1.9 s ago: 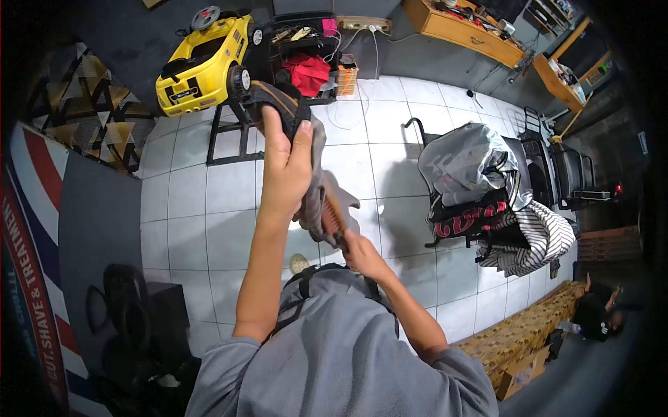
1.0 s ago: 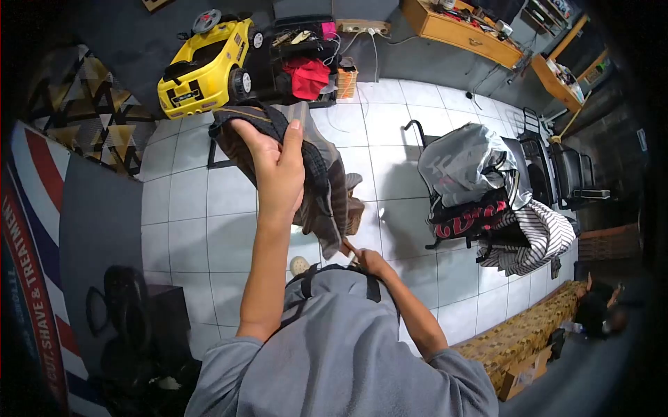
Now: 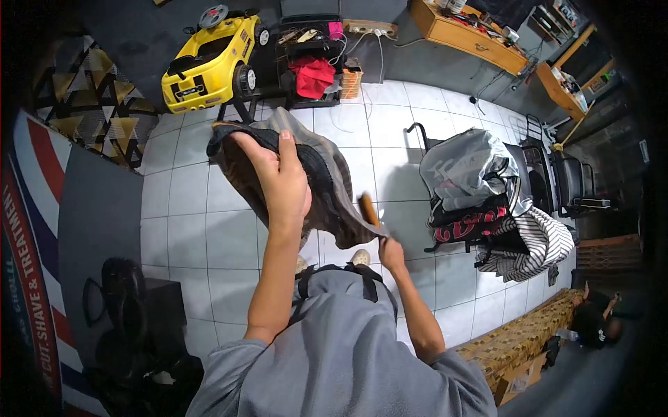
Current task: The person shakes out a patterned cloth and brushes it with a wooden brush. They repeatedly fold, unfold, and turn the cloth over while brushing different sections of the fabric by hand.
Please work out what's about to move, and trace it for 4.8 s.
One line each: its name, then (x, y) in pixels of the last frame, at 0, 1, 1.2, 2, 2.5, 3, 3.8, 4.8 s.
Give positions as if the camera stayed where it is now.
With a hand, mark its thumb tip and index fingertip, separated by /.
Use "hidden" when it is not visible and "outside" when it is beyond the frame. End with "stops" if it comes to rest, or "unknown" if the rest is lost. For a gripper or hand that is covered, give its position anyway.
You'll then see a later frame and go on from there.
striped patterned cloth: (322, 188) (335, 180) (344, 176) (389, 190) (379, 195) (381, 201) (343, 221) (367, 204)
wooden brush: (372, 216) (400, 157) (357, 193) (397, 138) (378, 218) (361, 223) (388, 164) (417, 159)
left hand: (287, 132)/(245, 127) (325, 136)/(295, 107) (350, 134)/(329, 95) (404, 161)/(405, 107) (377, 154)/(377, 100) (378, 182)/(402, 123) (327, 195)/(355, 180) (360, 157)/(339, 155)
right hand: (381, 238)/(383, 244) (409, 190)/(396, 212) (367, 202)/(358, 225) (389, 201)/(375, 219) (385, 235)/(383, 249) (365, 225)/(361, 236) (366, 224)/(381, 217) (402, 203)/(400, 207)

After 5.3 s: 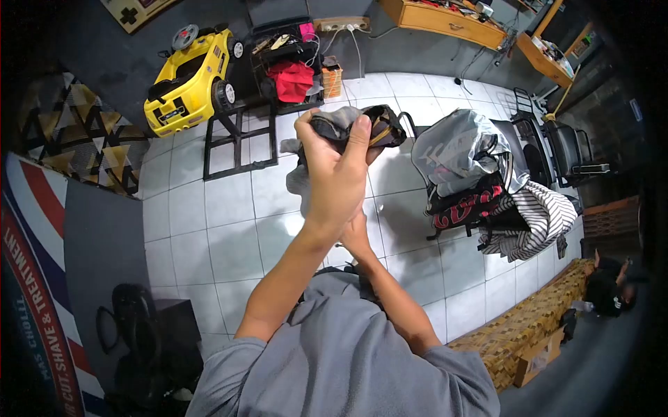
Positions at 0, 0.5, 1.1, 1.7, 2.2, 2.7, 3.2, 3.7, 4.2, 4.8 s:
striped patterned cloth: (339, 127) (326, 188) (313, 186) (332, 182) (334, 208) (337, 201) (339, 189) (304, 183) (282, 180) (307, 193)
wooden brush: (379, 174) (372, 190) (363, 251) (365, 221) (367, 179) (375, 212) (379, 231) (405, 255) (409, 275) (358, 189)
left hand: (363, 122)/(335, 111) (310, 141)/(311, 111) (287, 144)/(280, 106) (314, 126)/(314, 106) (340, 159)/(322, 141) (315, 139)/(308, 126) (319, 133)/(311, 117) (233, 108)/(222, 94) (169, 102)/(159, 88) (302, 151)/(301, 129)
right hand: (347, 202)/(338, 210) (387, 207)/(384, 227) (370, 253)/(377, 262) (334, 227)/(330, 225) (377, 205)/(365, 223) (373, 248)/(372, 257) (381, 248)/(382, 253) (404, 268)/(410, 271) (407, 286)/(407, 290) (372, 215)/(366, 219)

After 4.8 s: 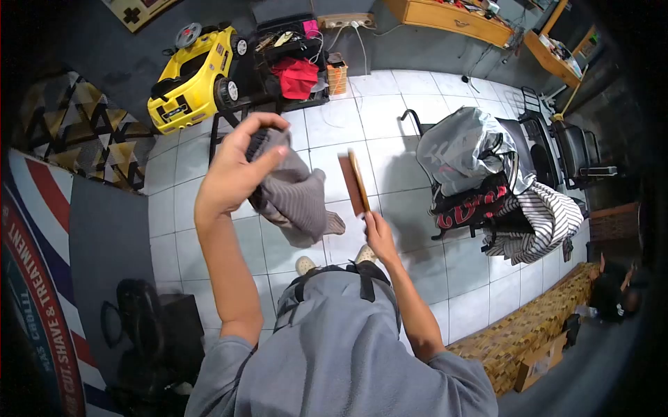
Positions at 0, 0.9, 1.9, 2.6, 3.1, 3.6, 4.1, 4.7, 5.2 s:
striped patterned cloth: (292, 193) (295, 171) (322, 215) (314, 204) (292, 194) (317, 194) (301, 187) (319, 196) (334, 185)
wooden brush: (356, 188) (395, 217) (374, 159) (381, 178) (347, 229) (365, 150) (359, 226) (375, 197) (401, 149)
left hand: (286, 151)/(286, 128) (267, 139)/(258, 94) (316, 190)/(314, 175) (294, 168)/(301, 147) (271, 145)/(281, 123) (313, 150)/(315, 125) (281, 141)/(278, 109) (327, 134)/(316, 87) (317, 135)/(311, 106)
right hand: (369, 215)/(364, 218) (391, 226)/(390, 238) (381, 192)/(370, 203) (382, 201)/(376, 210) (350, 237)/(357, 240) (368, 188)/(349, 199) (366, 236)/(372, 246) (332, 232)/(332, 225) (401, 180)/(383, 195)

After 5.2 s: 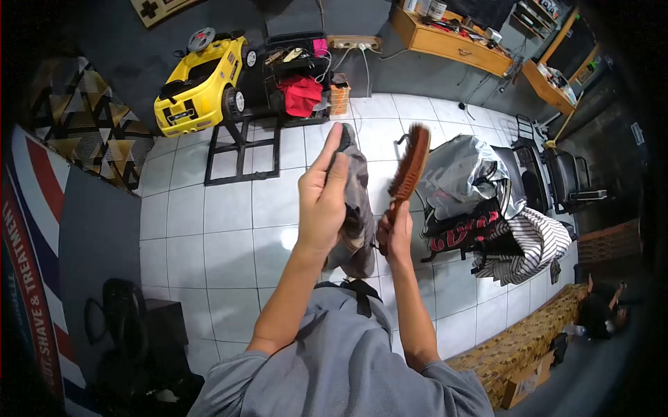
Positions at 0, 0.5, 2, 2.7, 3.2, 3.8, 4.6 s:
striped patterned cloth: (356, 203) (312, 194) (206, 219) (203, 234) (262, 210) (304, 210) (312, 201)
wooden brush: (408, 174) hidden (323, 229) (346, 240) (303, 257) (363, 198) (372, 182)
left hand: (346, 156)/(339, 129) (277, 120)/(276, 93) (184, 172)/(186, 147) (184, 181)/(185, 154) (253, 156)/(250, 120) (292, 138)/(282, 108) (278, 130)/(268, 109)
right hand: (406, 203)/(388, 216) (357, 272)/(358, 271) (332, 250)/(327, 258) (349, 268)/(356, 267) (301, 264)/(304, 271) (372, 226)/(360, 235) (376, 214)/(366, 225)

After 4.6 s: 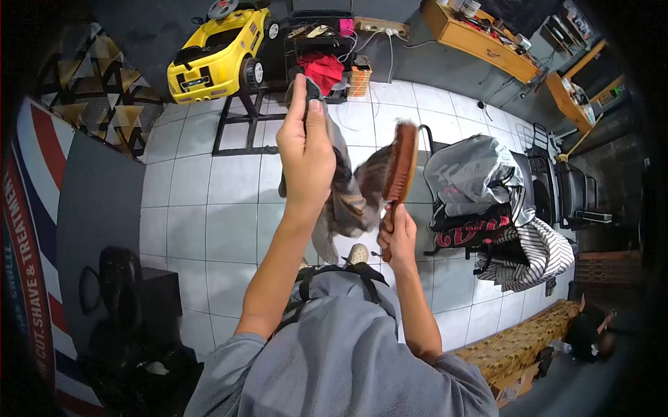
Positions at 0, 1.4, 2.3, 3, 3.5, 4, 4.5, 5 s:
striped patterned cloth: (347, 188) (312, 179) (347, 172) (397, 184) (365, 187) (375, 202) (367, 181) (381, 178)
wooden brush: (400, 172) (424, 256) (358, 250) (373, 214) (389, 175) (431, 131) (366, 248) (413, 156)
left hand: (319, 105)/(306, 80) (203, 103)/(196, 83) (306, 99)/(291, 69) (400, 133)/(386, 106) (379, 139)/(363, 142) (385, 197)/(353, 198) (354, 97)/(367, 126) (356, 101)/(376, 119)
right hand: (400, 206)/(388, 216) (416, 262)/(414, 271) (365, 263)/(369, 264) (350, 214)/(353, 211) (369, 209)/(380, 204) (414, 160)/(422, 167) (366, 247)/(370, 249) (411, 195)/(391, 210)

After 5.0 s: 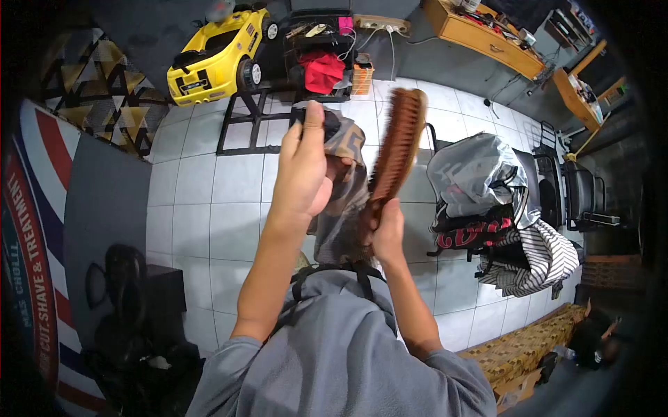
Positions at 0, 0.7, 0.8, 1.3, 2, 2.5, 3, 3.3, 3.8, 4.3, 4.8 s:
striped patterned cloth: (344, 182) (333, 189) (342, 188) (314, 194) (323, 222) (318, 223) (311, 215) (304, 198) (323, 229) (328, 234) (305, 209)
wooden brush: (395, 156) (392, 167) (406, 158) (371, 238) (386, 174) (356, 219) (405, 144) (417, 198) (418, 172) (458, 184) (523, 210)
left hand: (315, 104)/(340, 121) (286, 107)/(314, 112) (300, 108)/(324, 110) (254, 137)/(287, 136) (292, 222)/(287, 217) (272, 252)/(273, 237) (223, 185)/(226, 167) (258, 211)/(238, 187) (242, 202)/(237, 190) (265, 299)/(264, 296) (209, 185)/(188, 185)
right hand: (392, 198)/(371, 213) (394, 201)/(379, 217) (395, 205)/(367, 203) (371, 242)/(375, 254) (369, 220)/(370, 213) (380, 248)/(380, 240) (414, 184)/(415, 174) (418, 208)/(418, 197) (419, 207)/(420, 203) (396, 294)/(402, 289) (473, 197)/(483, 178)

